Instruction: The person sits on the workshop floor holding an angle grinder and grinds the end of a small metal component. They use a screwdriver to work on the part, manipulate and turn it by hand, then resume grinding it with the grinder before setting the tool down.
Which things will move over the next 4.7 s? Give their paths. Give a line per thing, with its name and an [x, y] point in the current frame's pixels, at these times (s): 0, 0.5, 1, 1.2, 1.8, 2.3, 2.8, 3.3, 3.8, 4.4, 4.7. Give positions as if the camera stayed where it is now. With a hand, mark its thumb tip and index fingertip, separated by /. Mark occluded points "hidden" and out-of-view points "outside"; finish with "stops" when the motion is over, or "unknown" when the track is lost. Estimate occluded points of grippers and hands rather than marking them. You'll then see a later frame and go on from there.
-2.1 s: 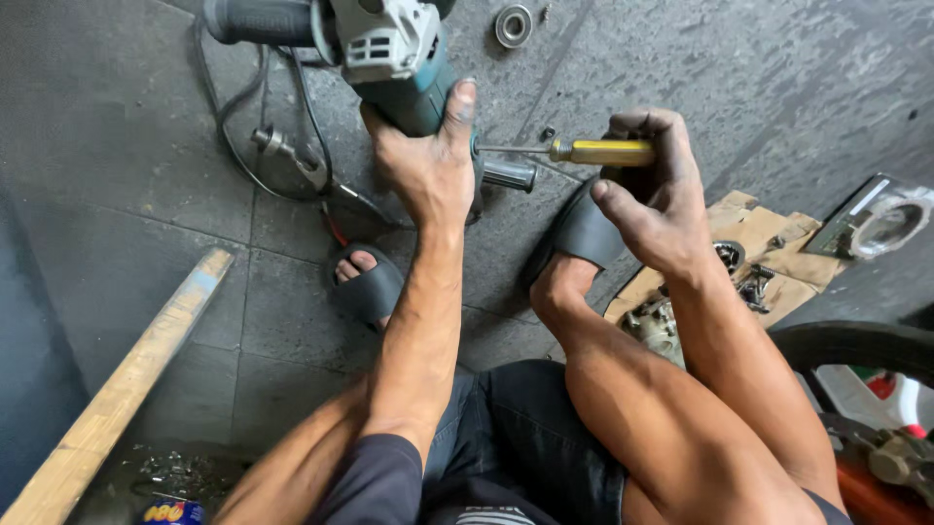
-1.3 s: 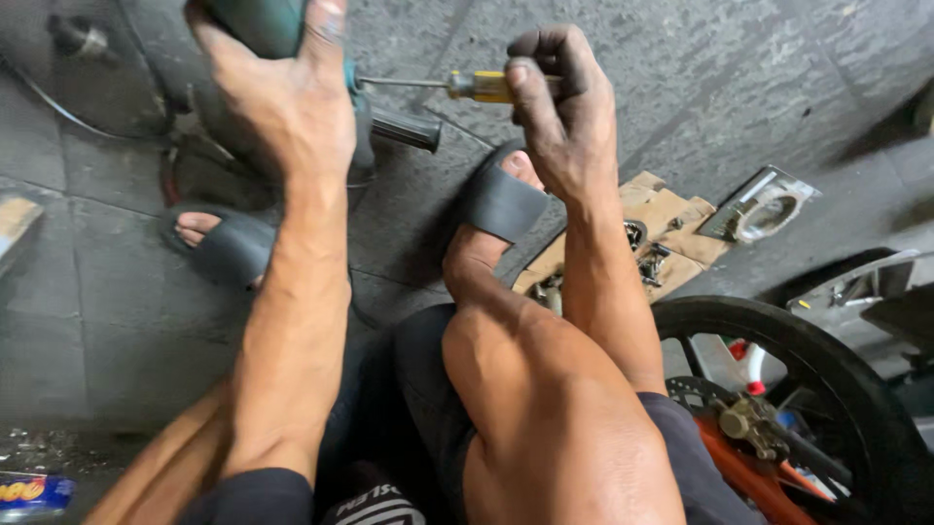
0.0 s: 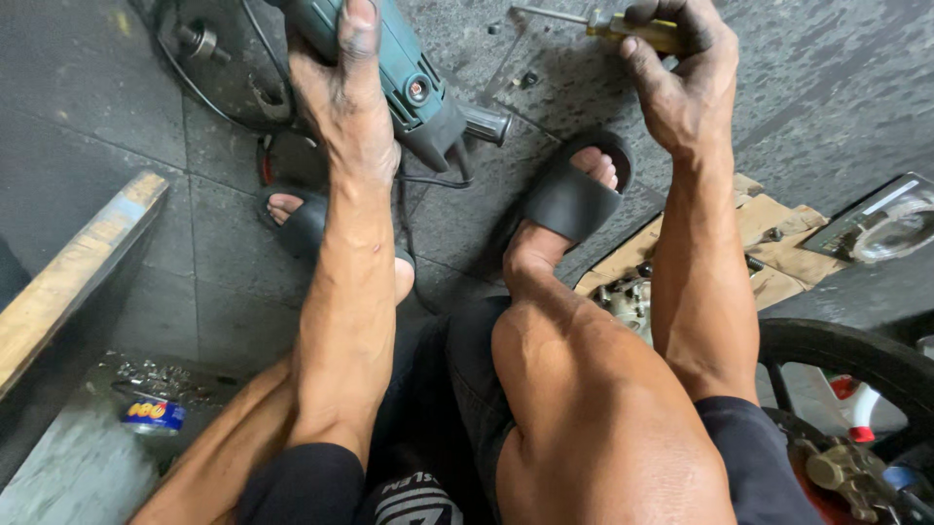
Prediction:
teal angle grinder: [372, 51] [360, 50] [349, 56] [347, 60] [350, 62] [407, 21] [347, 63] [297, 109] [285, 146] [293, 102] [219, 175]
carbon brush with copper spring: [417, 90] [413, 108] [402, 121] [401, 123] [413, 125] [458, 88] [503, 51] [487, 35] stops
small black brush cap: [487, 47] [535, 26] stops
left hand: [361, 16]/[354, 3] [352, 45]/[356, 12] [331, 58]/[349, 10] [329, 63]/[348, 10] [344, 84]/[344, 16] [441, 49]/[418, 14] [353, 90]/[359, 19] [211, 155]/[335, 41] [202, 236]/[334, 55] [222, 157]/[282, 35] [164, 253]/[240, 106]
right hand: [625, 41]/[639, 24] [630, 51]/[635, 16] [632, 52]/[634, 7] [623, 53]/[631, 7] [468, 157]/[479, 95] [482, 106]/[431, 41] outside [446, 223]/[415, 148] [416, 276]/[392, 187] [415, 208]/[419, 123] [409, 292]/[391, 141]

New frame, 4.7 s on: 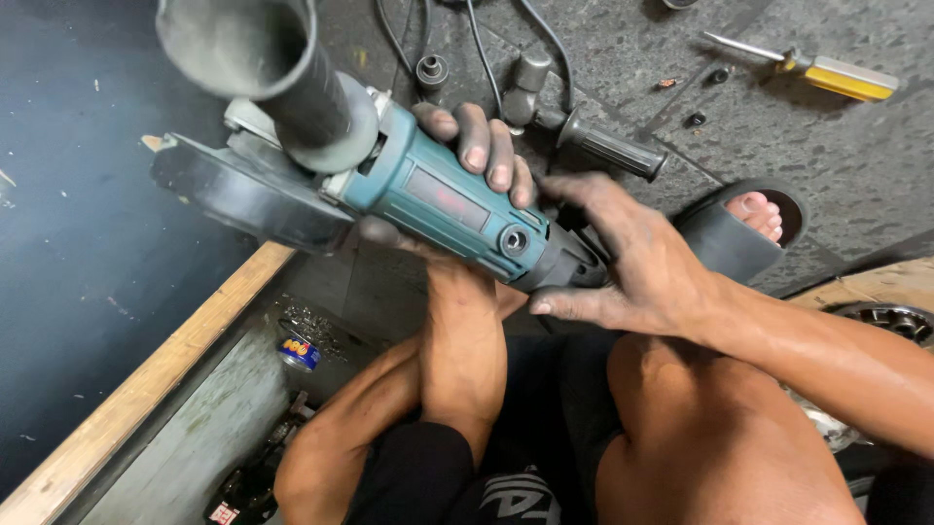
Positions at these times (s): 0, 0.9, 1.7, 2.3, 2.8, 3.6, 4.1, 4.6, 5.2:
teal angle grinder: [423, 190] [393, 222] [374, 215] [213, 188] [221, 225] [250, 219] [247, 228] [258, 224] [260, 218]
yellow-handled screwdriver: [817, 70] [817, 70] [817, 70] [820, 57] [864, 71] [448, 328] [413, 331] [418, 312] [403, 307]
left hand: [376, 241]/[451, 140] [346, 276]/[417, 170] [374, 212]/[330, 150] [138, 229]/[220, 140] [178, 267]/[230, 149] [205, 243]/[268, 173] [200, 260]/[258, 187] [204, 258]/[267, 183] [208, 248]/[272, 179]
right hand: [543, 311]/[559, 177] [513, 335]/[501, 222] [463, 319]/[439, 201] [811, 86]/[848, 37] [827, 120]/[894, 75] [444, 348]/[453, 323] [405, 349]/[415, 323] [414, 340]/[415, 304] [400, 330]/[402, 290]

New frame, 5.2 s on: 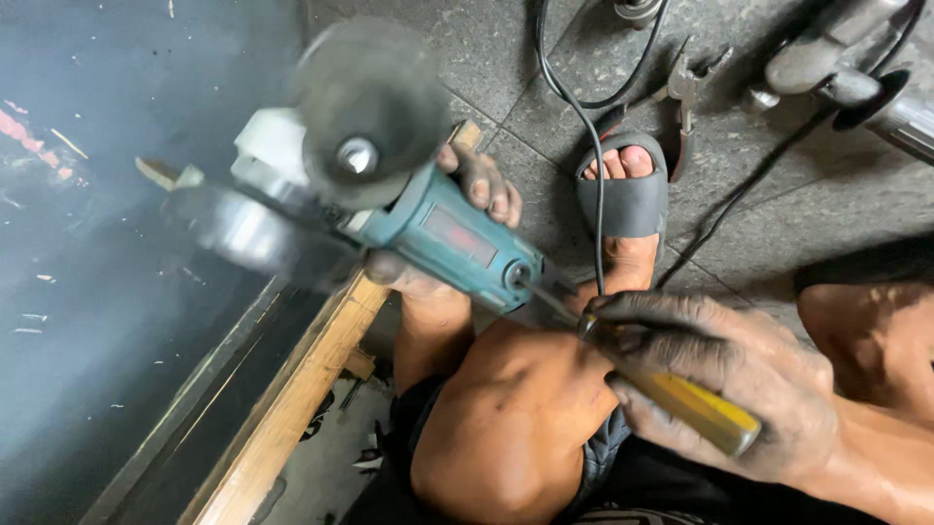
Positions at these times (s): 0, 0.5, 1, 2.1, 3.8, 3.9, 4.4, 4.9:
teal angle grinder: [438, 229] [494, 108] [481, 122] [431, 173] [416, 84] [423, 67] [422, 29] [460, 39]
yellow-handled screwdriver: [642, 367] [798, 131] hidden [754, 139] stops
metal angle head with black grip: [873, 99] [873, 99] [873, 99] [873, 99] outside outside stops
left hand: [376, 276]/[447, 168] [534, 116]/[501, 87] [536, 132]/[491, 87] [420, 228]/[435, 112] [403, 104]/[442, 50] [408, 92]/[452, 43] [401, 52]/[448, 6] [442, 40]/[464, 17]
right hand: [635, 397]/[646, 347] [766, 172]/[812, 111] [735, 166]/[763, 136] [505, 274]/[530, 140] outside outside outside outside

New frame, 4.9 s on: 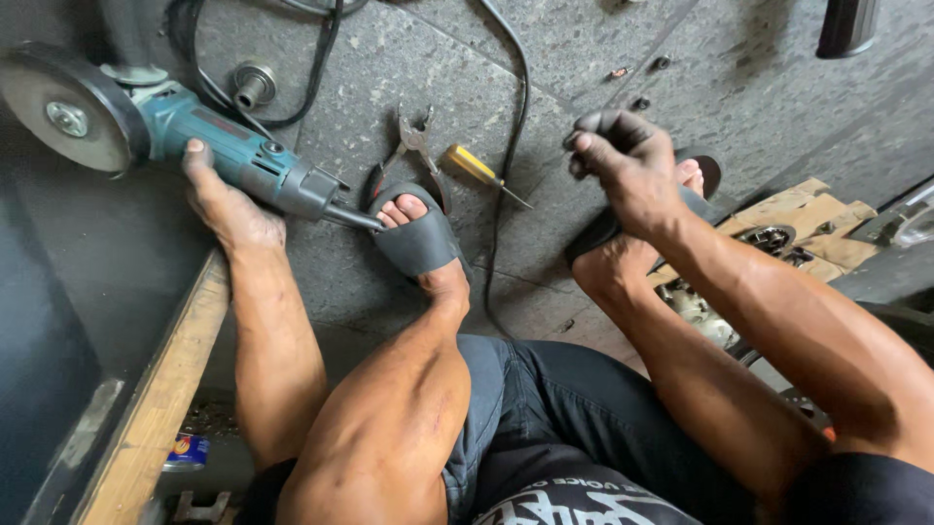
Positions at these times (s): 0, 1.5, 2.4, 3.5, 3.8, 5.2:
small dark brush spring: [569, 143] [483, 238] [509, 212] [486, 239] [489, 239] [482, 236]
left hand: [187, 146]/[210, 122] [466, 239]/[455, 229] [438, 228]/[424, 217] [470, 244]/[464, 230] [471, 242]/[464, 232] [471, 246]/[468, 238]
right hand: [582, 138]/[581, 132] [501, 246]/[504, 241] [519, 216]/[522, 214] [495, 251]/[497, 240] [499, 248]/[497, 238] [494, 251]/[490, 230]

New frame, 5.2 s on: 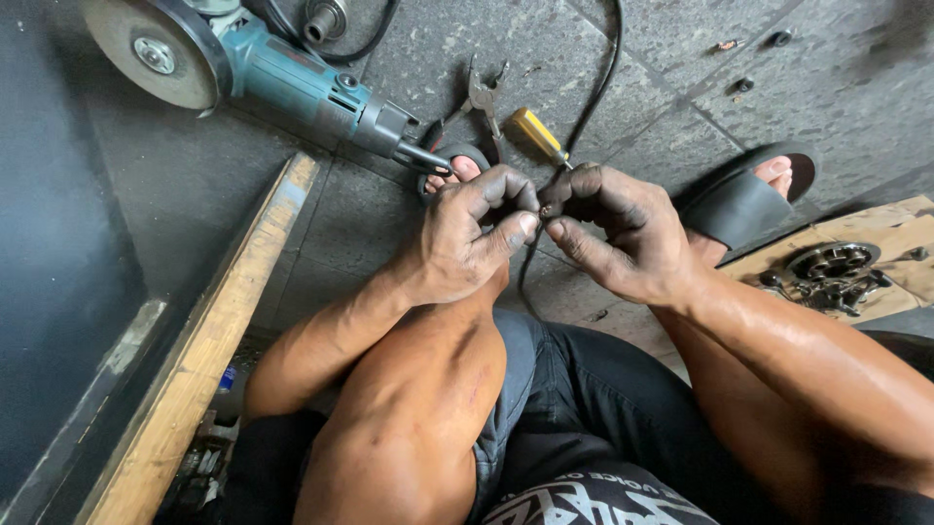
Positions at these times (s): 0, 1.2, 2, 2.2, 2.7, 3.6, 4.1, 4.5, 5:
carbon brush with copper spring: [725, 45] [725, 45] [725, 45] [725, 45] [725, 45] [607, 166] [588, 197] [589, 189] [583, 194]
small dark brush spring: [546, 211] [550, 222] [553, 218] [544, 224] [603, 89] hidden hidden hidden hidden
left hand: [532, 221]/[529, 211] [540, 223]/[532, 219] [542, 221]/[525, 217] [540, 223]/[529, 228] [517, 187]/[506, 195] [587, 193]/[590, 149] [571, 192]/[567, 179] [567, 191]/[559, 181] [566, 198]/[564, 181]
right hand: [556, 229]/[555, 206] [557, 230]/[570, 232] [554, 220]/[554, 222] [557, 228]/[558, 228] [615, 135]/[623, 106] [615, 176]/[613, 165] [597, 206]/[596, 202] [595, 218]/[607, 177] [588, 206]/[595, 194]

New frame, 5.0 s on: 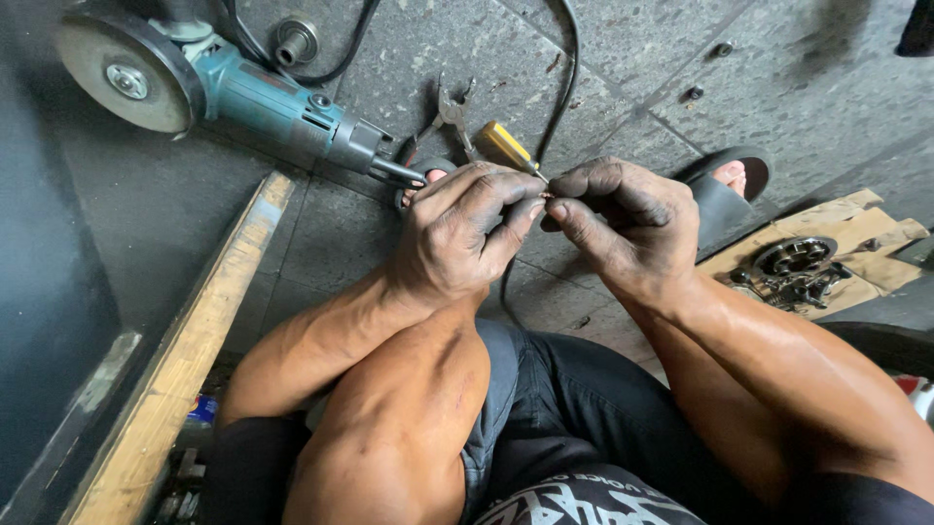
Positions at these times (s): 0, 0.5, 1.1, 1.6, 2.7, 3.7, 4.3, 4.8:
carbon brush with copper spring: [547, 195] [542, 200] [538, 202] [540, 207] [541, 221] [535, 250] [534, 253] [561, 233]
left hand: [532, 200]/[528, 183] [543, 215]/[534, 181] [528, 206]/[526, 193] [529, 218]/[528, 193] [522, 226]/[518, 211] [524, 255]/[520, 243] [517, 262]/[508, 252] [517, 256]/[510, 242]
right hand: [555, 209]/[561, 197] [559, 206]/[561, 192] [560, 209]/[563, 197] [552, 226]/[567, 182] [574, 212]/[557, 220] [546, 240]/[553, 257] [542, 259]/[556, 257] [583, 240]/[589, 233]

